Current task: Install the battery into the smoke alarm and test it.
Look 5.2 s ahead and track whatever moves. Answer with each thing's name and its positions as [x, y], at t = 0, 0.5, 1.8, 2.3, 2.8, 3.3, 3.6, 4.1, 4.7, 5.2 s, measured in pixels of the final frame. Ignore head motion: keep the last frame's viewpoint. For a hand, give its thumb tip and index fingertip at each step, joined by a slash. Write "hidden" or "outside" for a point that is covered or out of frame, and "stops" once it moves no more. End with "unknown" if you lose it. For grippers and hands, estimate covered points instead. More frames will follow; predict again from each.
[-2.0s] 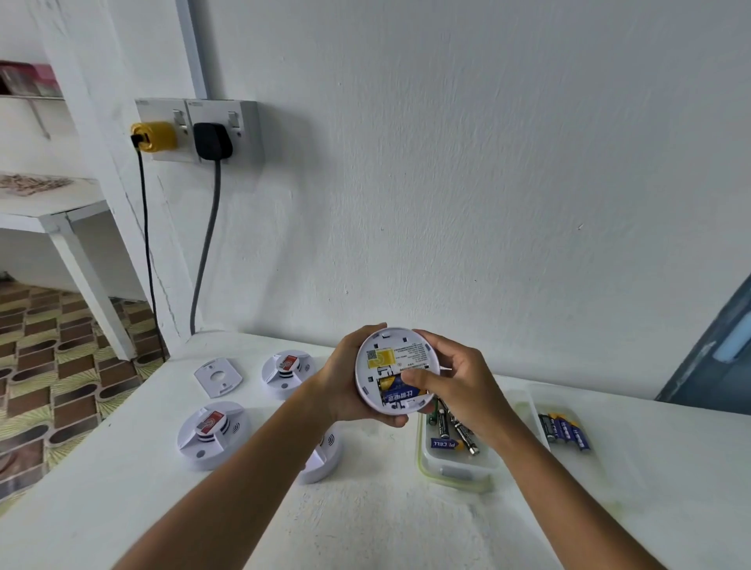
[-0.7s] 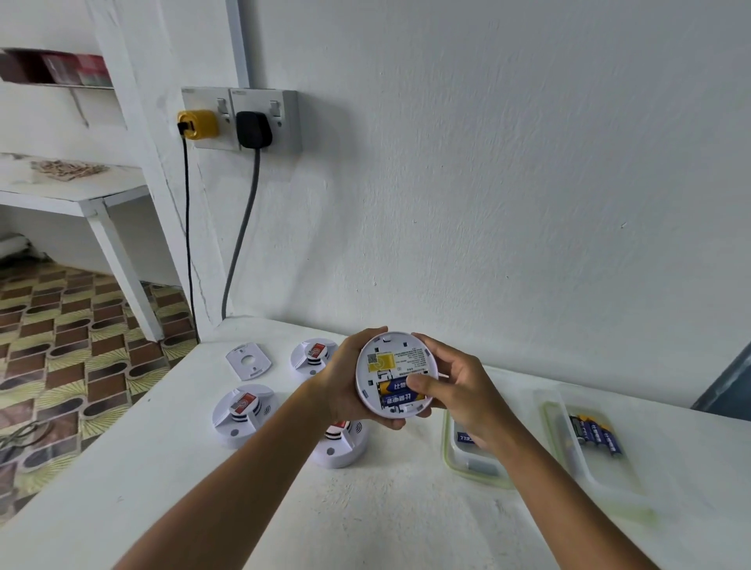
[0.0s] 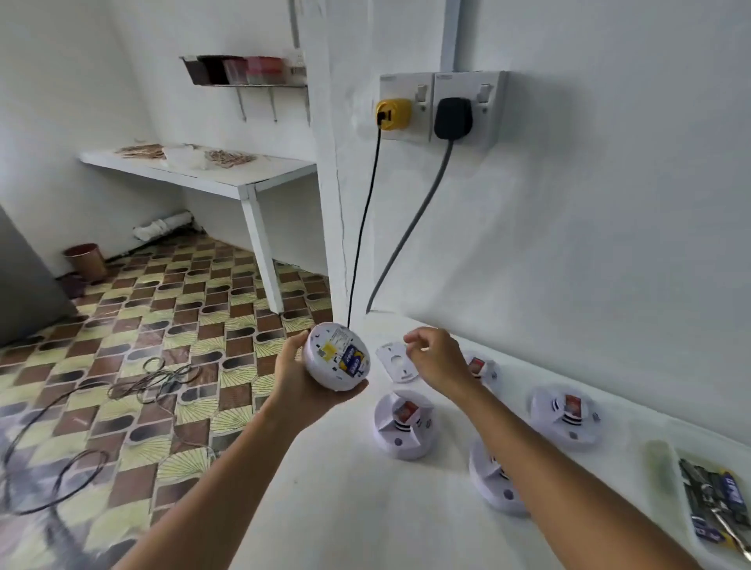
round white smoke alarm: [337, 356] [308, 382] [298, 385] [303, 386] [304, 388] [303, 391] [309, 411] [316, 453] stops
white mounting plate: [397, 362] [383, 355] [305, 382] [305, 384] [309, 384] [313, 387] hidden hidden hidden hidden
left hand: [317, 337]/[348, 338] [287, 365]/[325, 365] [278, 367]/[323, 363] [279, 365]/[323, 363] [280, 367]/[324, 363] [286, 370]/[330, 366] [305, 375]/[316, 375] [285, 458]/[284, 432] [281, 463]/[286, 440] [282, 462]/[286, 441]
right hand: [412, 349]/[403, 342] [388, 366]/[388, 352] [303, 398]/[304, 352] [291, 395]/[302, 358] [291, 393]/[309, 364] [296, 395]/[315, 366] [336, 373]/[318, 397] [315, 491]/[322, 417] [315, 498]/[326, 421] [310, 491]/[326, 420]

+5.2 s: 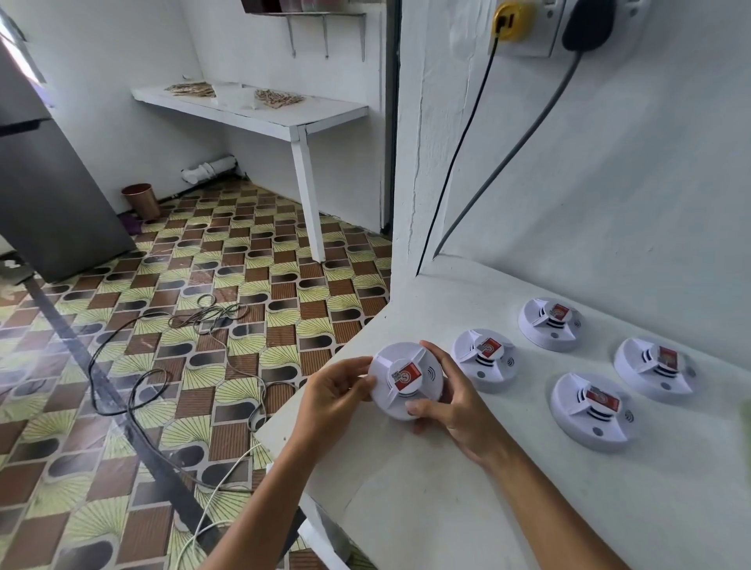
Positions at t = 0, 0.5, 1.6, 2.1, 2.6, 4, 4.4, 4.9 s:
right hand: [405, 406]/[414, 347] [408, 412]/[413, 349] [411, 404]/[413, 348] [408, 408]/[413, 349] [409, 412]/[413, 350] [439, 353]/[412, 344] [458, 345]/[413, 341] [457, 345]/[413, 342]

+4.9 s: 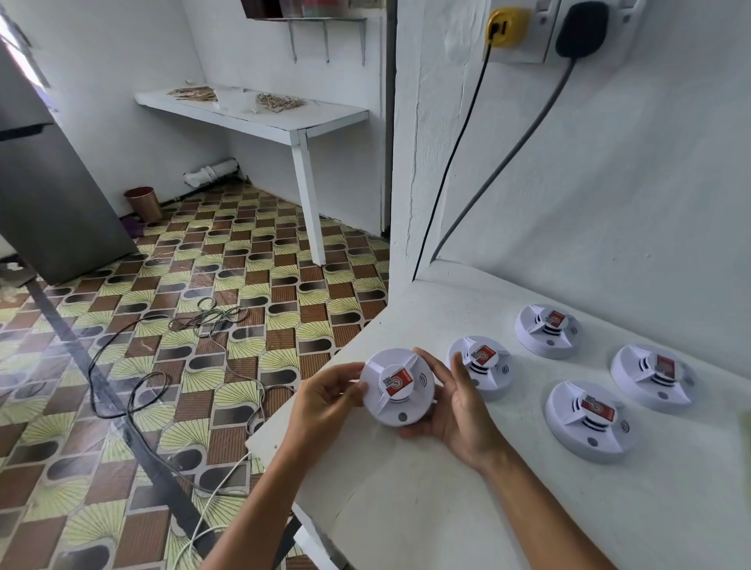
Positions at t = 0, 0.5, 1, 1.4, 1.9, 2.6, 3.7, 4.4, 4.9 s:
left hand: [364, 386]/[369, 369] [364, 385]/[368, 370] [364, 384]/[368, 368] [364, 383]/[366, 368] [364, 383]/[369, 368] [363, 384]/[368, 368] [359, 385]/[360, 364] [366, 392]/[374, 364] [395, 402]/[373, 354]
right hand: [449, 354]/[406, 349] [445, 357]/[411, 349] [439, 359]/[409, 350] [436, 361]/[410, 351] [433, 362]/[408, 351] [431, 362]/[407, 351] [424, 392]/[412, 359] [429, 379]/[424, 357] [426, 376]/[418, 359]

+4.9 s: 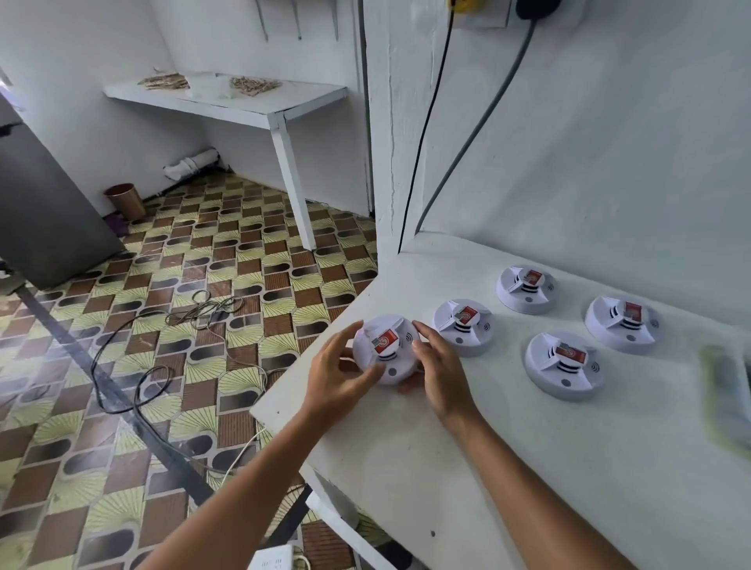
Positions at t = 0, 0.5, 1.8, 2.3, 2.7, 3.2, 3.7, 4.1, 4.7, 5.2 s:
round white smoke alarm: [386, 348] [403, 309] [449, 230] [465, 229] stops
round white smoke alarm: [527, 289] [527, 289] [527, 289] [527, 289] [552, 282] [527, 235] [542, 213] [544, 211] [541, 210] [536, 215]
white mounting plate: hidden hidden hidden hidden hidden [532, 231] [549, 209] [552, 206] [547, 204] [542, 210]
left hand: [385, 363]/[363, 322] [409, 347]/[386, 295] [455, 284]/[453, 243] [520, 279]/[525, 243] [568, 296]/[565, 262] [510, 205]/[565, 206] [527, 182]/[570, 166] [527, 177]/[577, 162] [521, 176]/[570, 162] [522, 179]/[566, 168]
right hand: [413, 338]/[405, 324] [418, 307]/[416, 298] [506, 296]/[523, 274] [536, 271]/[551, 252] [594, 286]/[606, 265] [581, 251]/[593, 228] [543, 242]/[594, 185] [544, 239]/[582, 183] [547, 232]/[585, 184] [553, 224]/[584, 182]

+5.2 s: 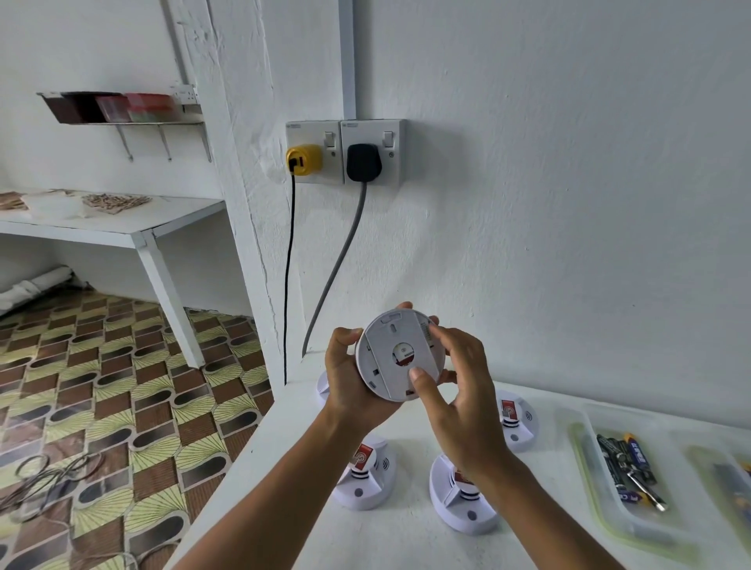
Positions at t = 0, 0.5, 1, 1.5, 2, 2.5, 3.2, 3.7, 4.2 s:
round white smoke alarm: [400, 354] [401, 353] [410, 363] [418, 381] [411, 384] [436, 389] [471, 381] [476, 384] [455, 379]
white mounting plate: [402, 354] [406, 353] [424, 364] [419, 373] [414, 381] [435, 387] [463, 375] [467, 378] [454, 378]
left hand: [376, 330]/[415, 307] [383, 324]/[420, 310] [414, 340]/[429, 323] [430, 350]/[440, 346] [387, 342]/[435, 355] [429, 358]/[413, 341] [478, 377]/[453, 359] [483, 379]/[458, 370] [426, 338]/[419, 353]
right hand: [415, 366]/[430, 324] [412, 376]/[430, 338] [398, 400]/[426, 342] [405, 417]/[434, 356] [443, 361]/[434, 360] [469, 355]/[424, 360] [497, 359]/[476, 336] [504, 370]/[487, 341] [491, 348]/[454, 346]

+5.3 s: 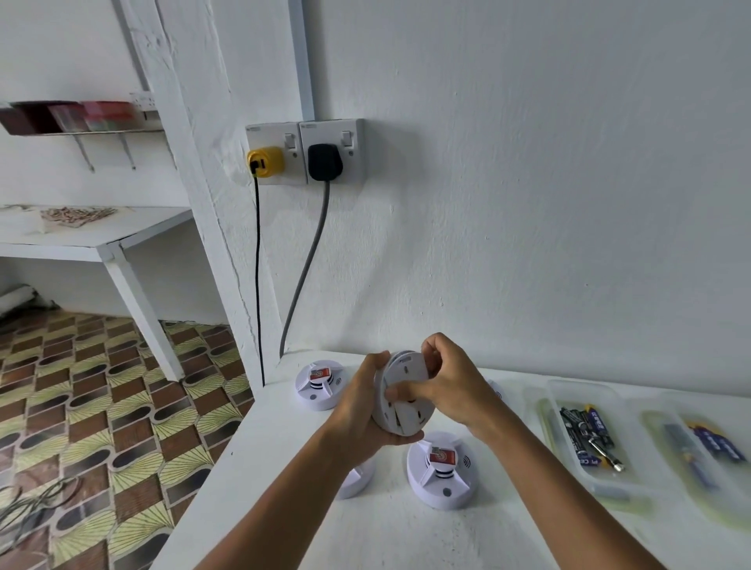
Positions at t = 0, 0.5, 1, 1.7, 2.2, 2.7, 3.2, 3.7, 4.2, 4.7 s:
round white smoke alarm: [401, 393] [386, 388] [347, 383] [341, 366] [557, 369] [742, 382] [737, 376] [710, 377] [694, 380] [700, 384]
white mounting plate: [406, 391] [399, 382] [399, 367] [390, 401] stops
red AA battery: hidden hidden [349, 401] [340, 382] [608, 393] outside outside outside outside hidden
left hand: [387, 360]/[418, 371] [378, 358]/[408, 373] [328, 356]/[362, 365] [322, 344]/[354, 348] [536, 346]/[573, 348] [723, 346]/[740, 357] [735, 344]/[719, 351] [716, 342]/[685, 349] [685, 345]/[679, 357] [691, 351]/[696, 368]
right hand: [382, 395]/[421, 366] [380, 383]/[398, 336] [386, 351]/[394, 336] [380, 374]/[383, 372] [587, 390]/[582, 380] [747, 400]/[747, 394] [729, 390]/[745, 390] [706, 444]/[706, 443] [714, 400]/[711, 386] [745, 404]/[722, 372]

